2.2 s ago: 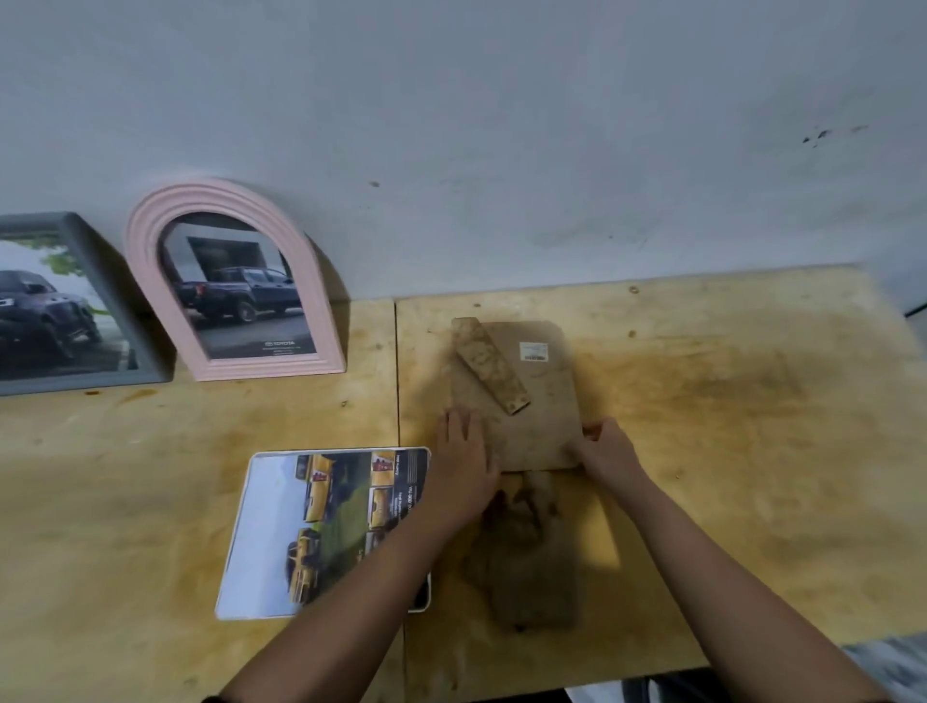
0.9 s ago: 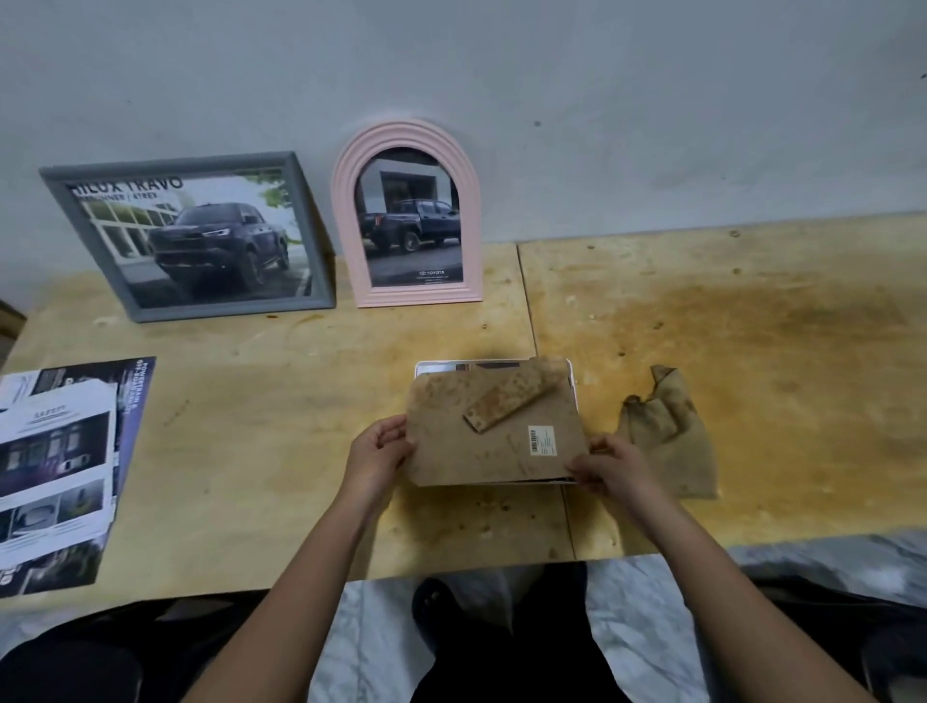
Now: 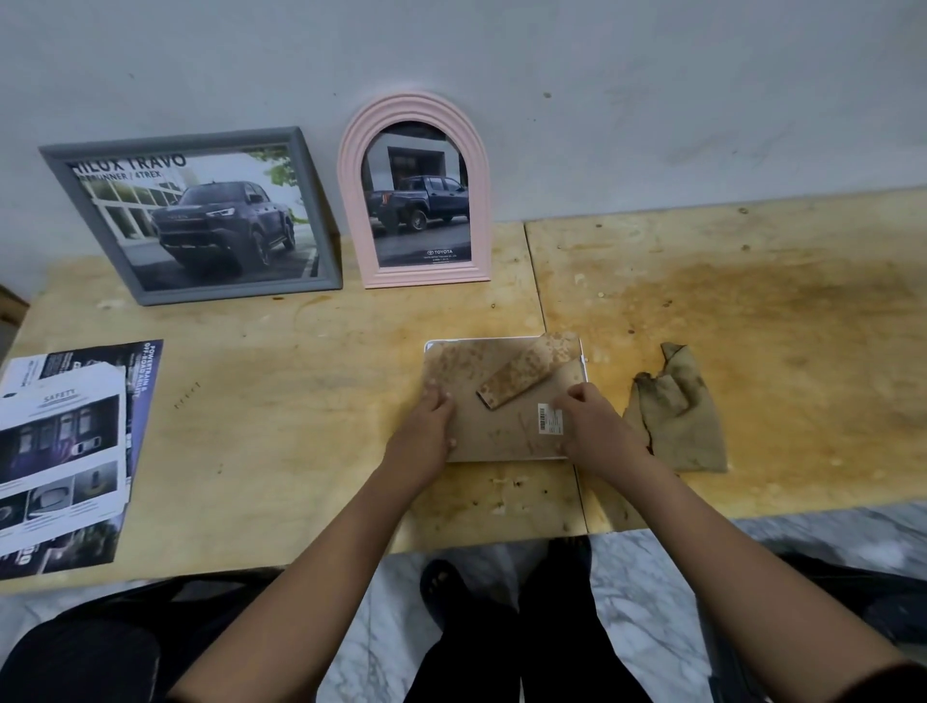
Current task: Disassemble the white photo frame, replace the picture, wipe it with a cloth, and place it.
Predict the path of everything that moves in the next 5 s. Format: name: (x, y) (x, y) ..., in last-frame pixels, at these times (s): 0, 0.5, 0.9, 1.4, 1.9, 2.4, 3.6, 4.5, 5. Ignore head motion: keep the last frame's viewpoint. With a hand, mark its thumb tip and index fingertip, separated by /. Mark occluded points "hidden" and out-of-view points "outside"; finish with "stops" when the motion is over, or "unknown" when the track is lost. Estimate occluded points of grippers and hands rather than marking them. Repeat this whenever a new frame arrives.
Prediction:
white photo frame: (504, 400) (504, 400) (504, 400) (504, 400) (504, 400) (504, 400) (509, 398) (525, 376) (510, 397)
brown cloth: (678, 415) (678, 415) (678, 415) (678, 415) (678, 415) (678, 415) (678, 415) (678, 415) (664, 394)
left hand: (449, 436)/(449, 387) (443, 424)/(442, 390) (457, 437)/(435, 366) (456, 440)/(440, 366) (460, 429)/(460, 375) (467, 425)/(495, 345) (442, 405)/(433, 385) (417, 391)/(434, 390) (423, 437)/(444, 426)
right hand: (563, 440)/(553, 404) (559, 431)/(552, 400) (560, 435)/(565, 389) (562, 444)/(562, 395) (563, 433)/(552, 409) (554, 436)/(540, 368) (579, 403)/(586, 383) (629, 380)/(604, 368) (658, 398)/(691, 374)

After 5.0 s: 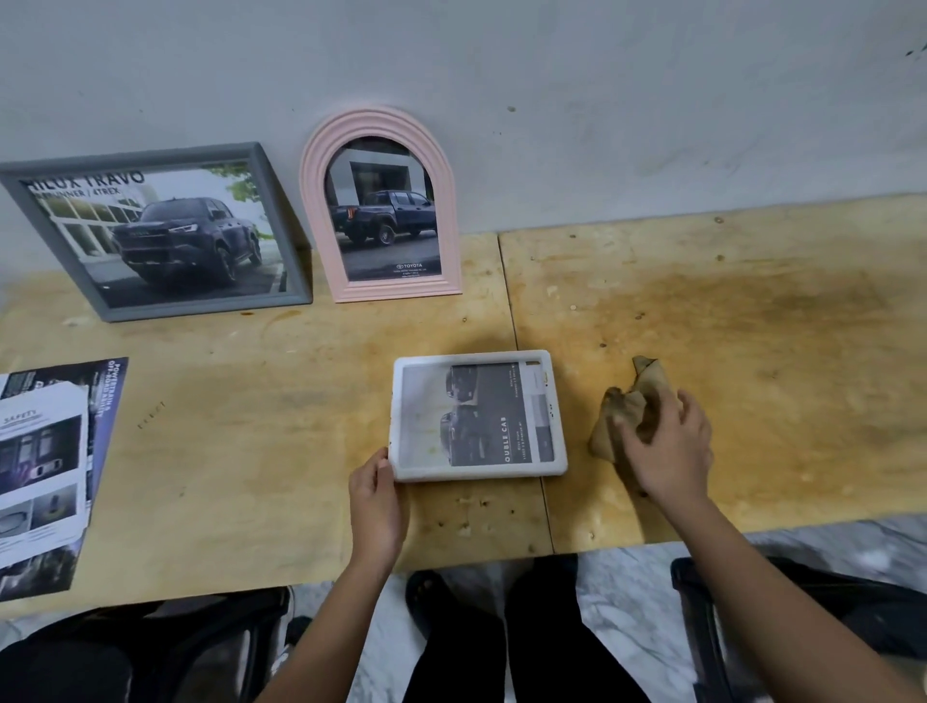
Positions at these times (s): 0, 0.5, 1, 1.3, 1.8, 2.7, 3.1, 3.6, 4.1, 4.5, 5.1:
brown cloth: (632, 410) (597, 375) (384, 452) (381, 451) (389, 372) (409, 374) (483, 369) (533, 381) (537, 448) (524, 446) (474, 504)
left hand: (388, 457)/(410, 445) (399, 477)/(391, 476) (402, 477)/(394, 483) (402, 473)/(390, 472) (399, 472)/(391, 470) (396, 447)/(390, 461) (403, 449)/(399, 462) (404, 450)/(399, 468) (404, 459)/(399, 470) (418, 473)/(411, 483) (419, 472)/(410, 477)
right hand: (626, 416)/(659, 390) (588, 376)/(601, 349) (417, 468)/(389, 459) (409, 446)/(408, 450) (407, 368)/(394, 361) (406, 368)/(405, 352) (488, 359)/(495, 352) (554, 385)/(540, 364) (564, 481)/(548, 471) (533, 491)/(524, 475) (481, 502)/(473, 492)

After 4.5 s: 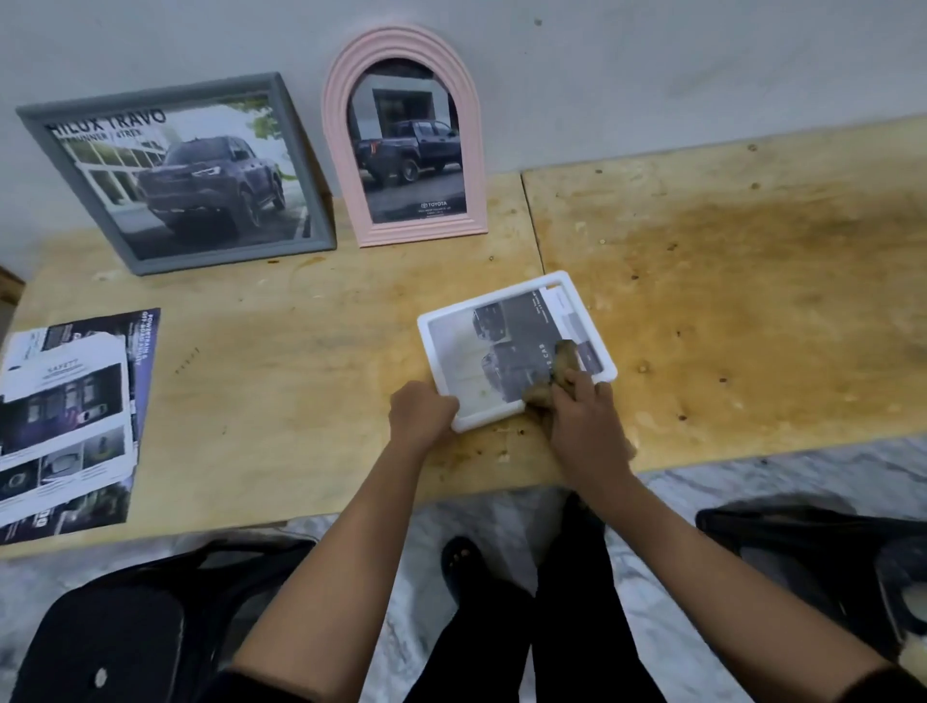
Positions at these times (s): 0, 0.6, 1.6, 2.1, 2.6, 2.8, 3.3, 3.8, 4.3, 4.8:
brown cloth: (556, 381) (509, 434) (472, 346) (489, 385) (559, 342) (496, 364) (503, 263) (478, 311) (551, 285) (600, 369)
left hand: (454, 404)/(447, 416) (455, 403)/(447, 406) (454, 396)/(419, 365) (454, 398)/(420, 364) (449, 398)/(418, 364) (453, 393)/(419, 364) (447, 367)/(405, 342) stops
right hand: (569, 419)/(560, 404) (521, 424)/(511, 417) (483, 363)/(464, 346) (496, 380)/(472, 392) (521, 320)/(553, 330) (483, 343)/(471, 354) (505, 233)/(504, 252) (497, 313)/(475, 303) (560, 286)/(549, 278) (629, 393)/(614, 401)

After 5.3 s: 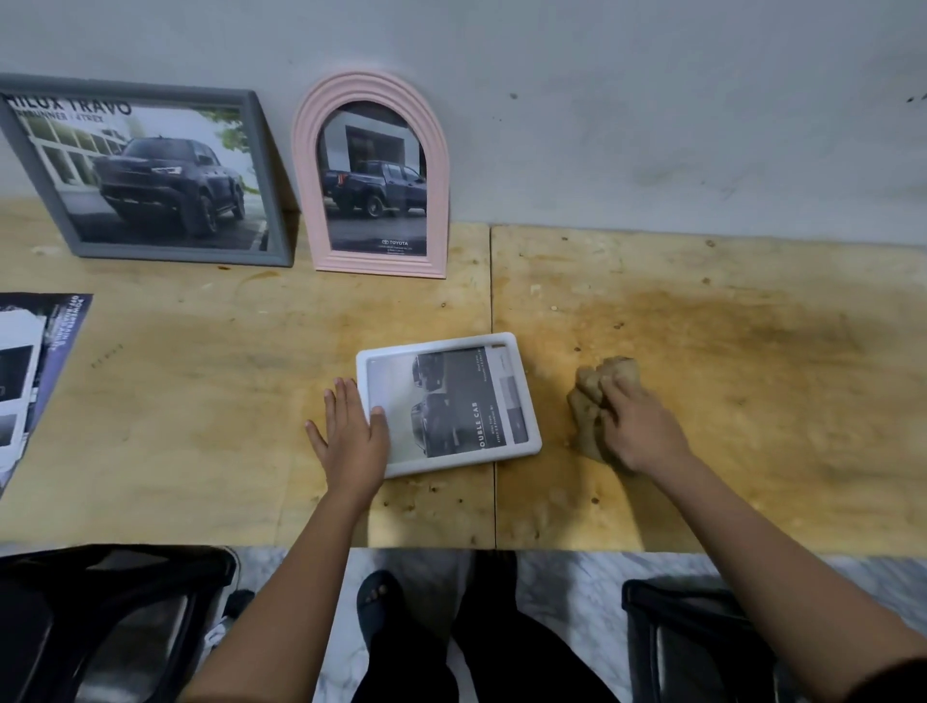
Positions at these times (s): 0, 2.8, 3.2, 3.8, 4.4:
white photo frame: (448, 403) (585, 220) (580, 226) (581, 220) (573, 213)
brown cloth: (598, 406) (612, 414) (612, 414) (612, 414) (614, 385)
left hand: (373, 407)/(343, 380) (522, 127)/(533, 141) (525, 124)/(523, 145) (541, 277)/(548, 277) (591, 358)/(591, 350)

